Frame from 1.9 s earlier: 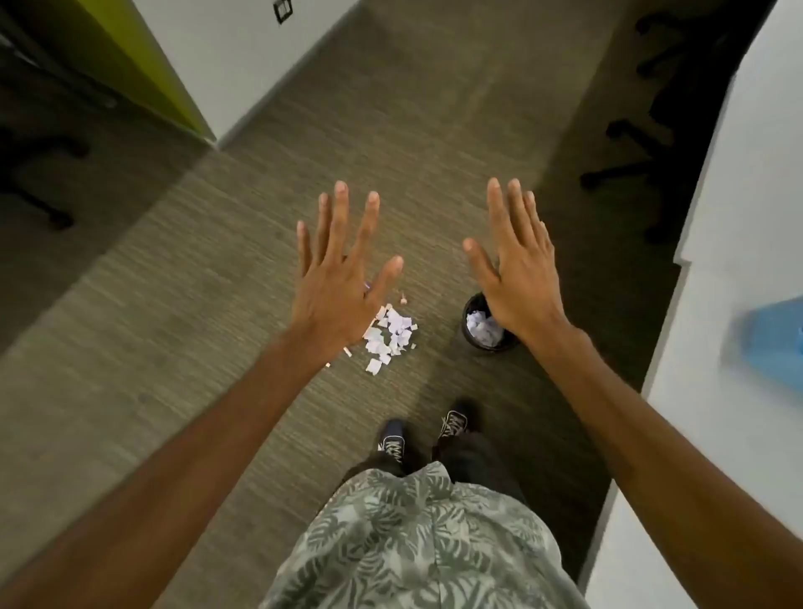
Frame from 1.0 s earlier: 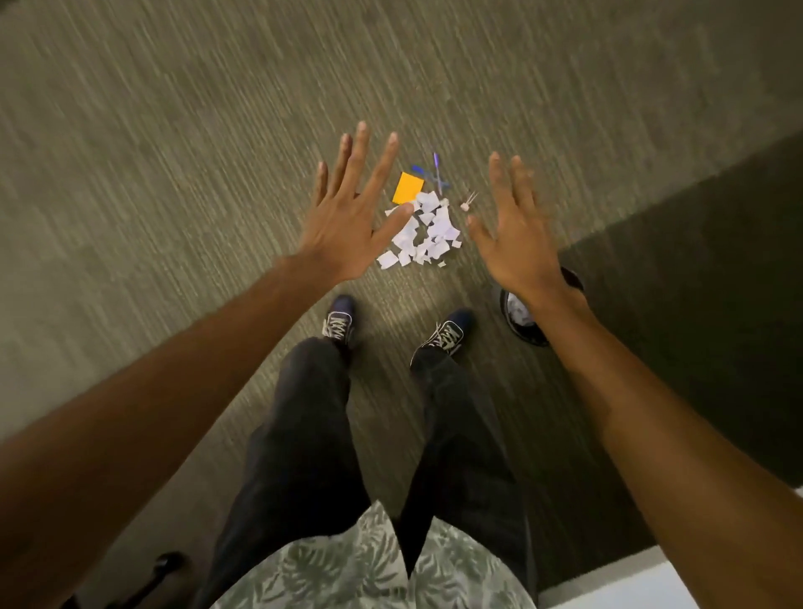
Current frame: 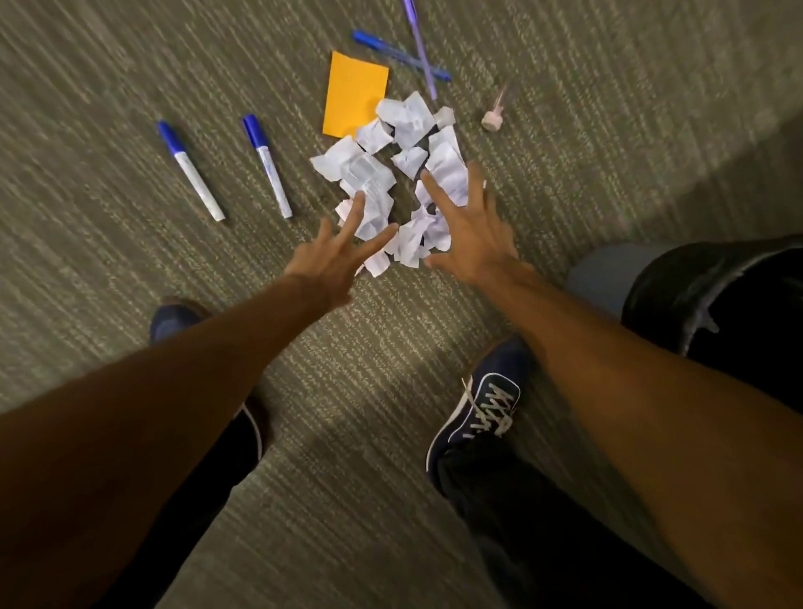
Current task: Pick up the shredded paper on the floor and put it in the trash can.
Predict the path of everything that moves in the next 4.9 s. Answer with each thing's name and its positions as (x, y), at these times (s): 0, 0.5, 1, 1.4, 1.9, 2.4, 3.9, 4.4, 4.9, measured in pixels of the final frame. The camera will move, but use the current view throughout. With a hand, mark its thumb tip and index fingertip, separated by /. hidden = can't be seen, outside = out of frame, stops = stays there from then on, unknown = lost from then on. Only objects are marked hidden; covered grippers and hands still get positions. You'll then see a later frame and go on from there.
bunch of white paper scraps: (404, 231) (409, 243) (417, 237) (486, 226) outside outside (723, 302) stops
left hand: (346, 302)/(392, 225) (341, 244)/(359, 232) (355, 221)/(371, 207) (418, 218)/(428, 186) outside outside (726, 302)/(746, 154) (401, 241)/(369, 130) (395, 206)/(352, 140)
right hand: (428, 261)/(429, 176) (443, 229)/(428, 217) (455, 236)/(455, 218) (506, 242)/(524, 211) outside outside outside (441, 233)/(487, 157) (393, 165)/(443, 104)

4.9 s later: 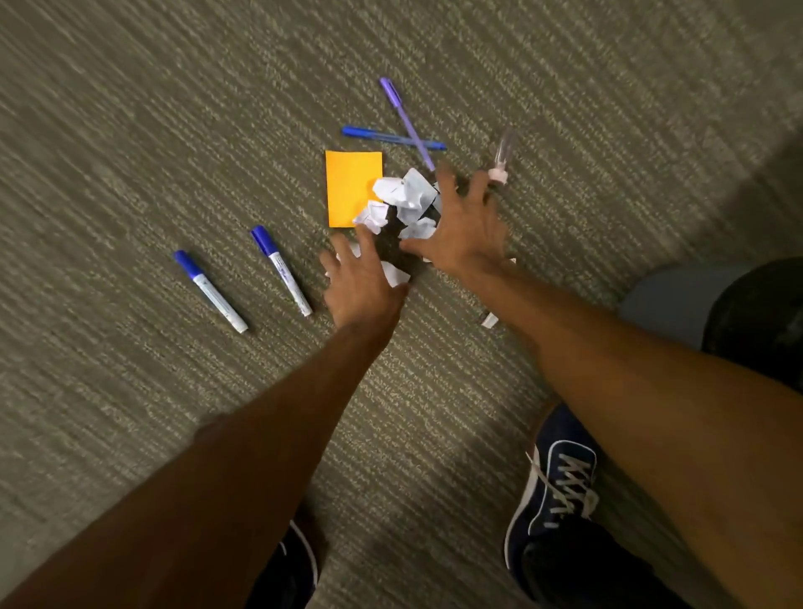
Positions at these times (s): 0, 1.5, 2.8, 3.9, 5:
torn white paper pieces: (374, 264) outside hidden hidden hidden
torn white paper pieces: (424, 226) outside hidden hidden hidden
left hand: (414, 282)/(359, 229) outside outside (417, 282)/(381, 219) (412, 240)/(418, 169)
right hand: (405, 243)/(444, 174) outside outside (512, 303)/(507, 268) (477, 251)/(460, 224)

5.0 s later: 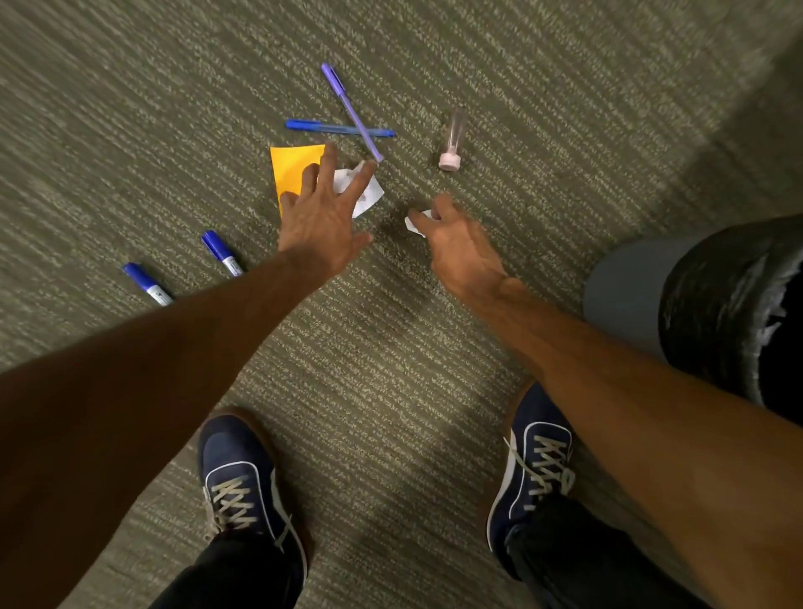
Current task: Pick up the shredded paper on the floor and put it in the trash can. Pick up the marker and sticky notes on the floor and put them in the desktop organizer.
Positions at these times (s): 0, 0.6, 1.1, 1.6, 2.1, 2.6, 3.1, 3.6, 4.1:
crumpled white paper: (356, 188) (377, 221) (731, 242) outside outside outside hidden hidden hidden
small white paper scrap: (418, 222) (447, 226) outside outside hidden hidden hidden hidden hidden
white marker with blue cap: (151, 288) (151, 288) (151, 288) (151, 288) (151, 288) (151, 288) (151, 288) (176, 300) (151, 300)
white marker with blue cap: (226, 256) (226, 256) (226, 256) (226, 256) (226, 256) (226, 256) (226, 256) (235, 271) (157, 295)
left hand: (368, 233)/(366, 160) (345, 220)/(363, 206) (658, 268)/(683, 229) outside outside (523, 329)/(429, 241) (167, 361)/(92, 316) (169, 281)/(156, 286) (134, 284)/(169, 285)
right hand: (436, 239)/(417, 213) (456, 236)/(449, 228) (788, 240)/outside outside outside (742, 331)/(712, 301) (238, 344)/(241, 326) (243, 294)/(250, 282) (173, 325)/(168, 311)

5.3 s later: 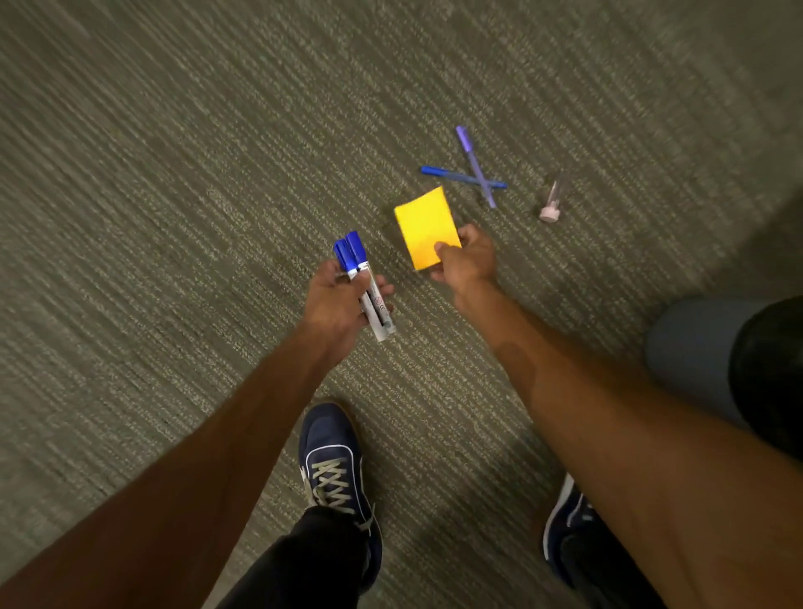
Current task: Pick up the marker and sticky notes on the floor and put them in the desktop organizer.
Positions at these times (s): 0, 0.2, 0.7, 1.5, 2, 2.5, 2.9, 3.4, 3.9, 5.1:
white marker with blue cap: (373, 283) (391, 285) hidden hidden hidden hidden hidden hidden hidden hidden
orange sticky note pad: (428, 229) (457, 243) hidden hidden hidden hidden hidden hidden hidden hidden
left hand: (364, 273)/(364, 263) (385, 276)/(385, 260) unknown
right hand: (436, 246)/(447, 242) (481, 259)/(480, 241) unknown

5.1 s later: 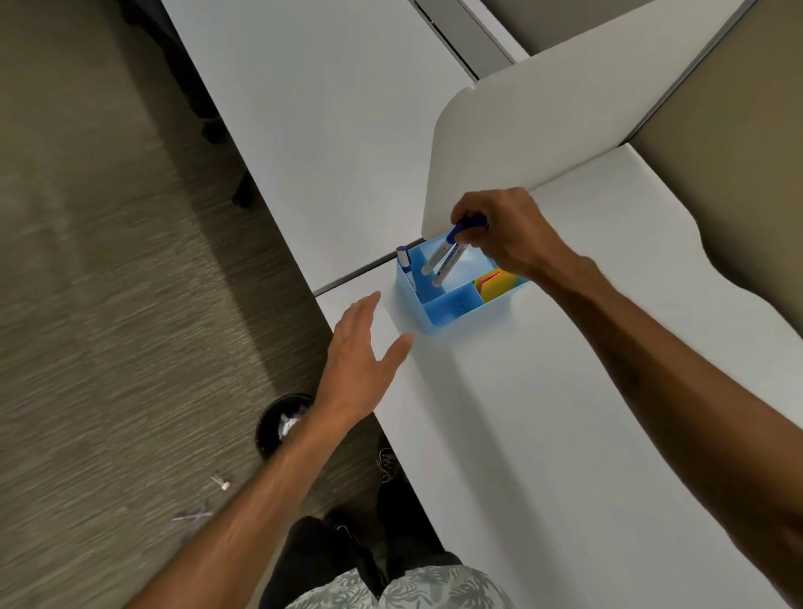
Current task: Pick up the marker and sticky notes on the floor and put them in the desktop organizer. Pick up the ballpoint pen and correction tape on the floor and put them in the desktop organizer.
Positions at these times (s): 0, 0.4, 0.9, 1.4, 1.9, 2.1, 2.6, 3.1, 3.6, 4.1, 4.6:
white marker with blue cap: (443, 250) (425, 278) (414, 268) (401, 273) stops
white marker with blue cap: (454, 255) (435, 277) (422, 268) (409, 272) stops
left hand: (410, 333)/(374, 287) (400, 360)/(355, 305) (384, 368)/(338, 312) (347, 382)/(293, 333) (172, 535)/(94, 513) outside outside outside outside (127, 589)/(99, 591) (172, 556)/(149, 558)
right hand: (461, 231)/(455, 222) (430, 266)/(429, 258) (423, 261)/(412, 247) (392, 282)/(387, 261) (223, 483)/(206, 431) (149, 589)/(117, 531) outside outside (71, 597)/(47, 576) (167, 549)/(161, 534) (196, 528)/(186, 515)

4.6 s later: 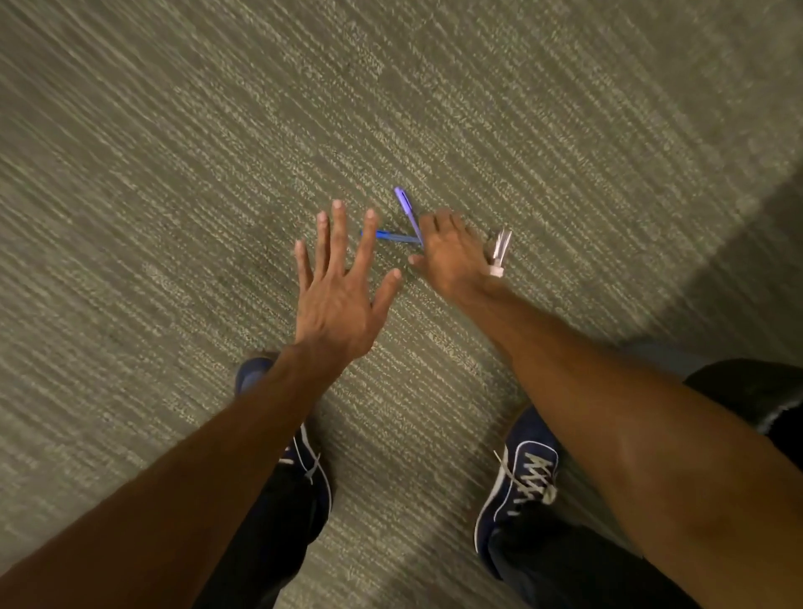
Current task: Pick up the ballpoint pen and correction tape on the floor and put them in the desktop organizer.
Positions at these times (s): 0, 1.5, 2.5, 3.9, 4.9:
blue ballpoint pen: (404, 239) (392, 279) outside hidden hidden
purple ballpoint pen: (412, 220) (395, 277) outside hidden hidden
left hand: (393, 267)/(366, 211) (407, 253)/(423, 250) unknown
right hand: (413, 258)/(423, 222) (481, 255)/(514, 247) unknown

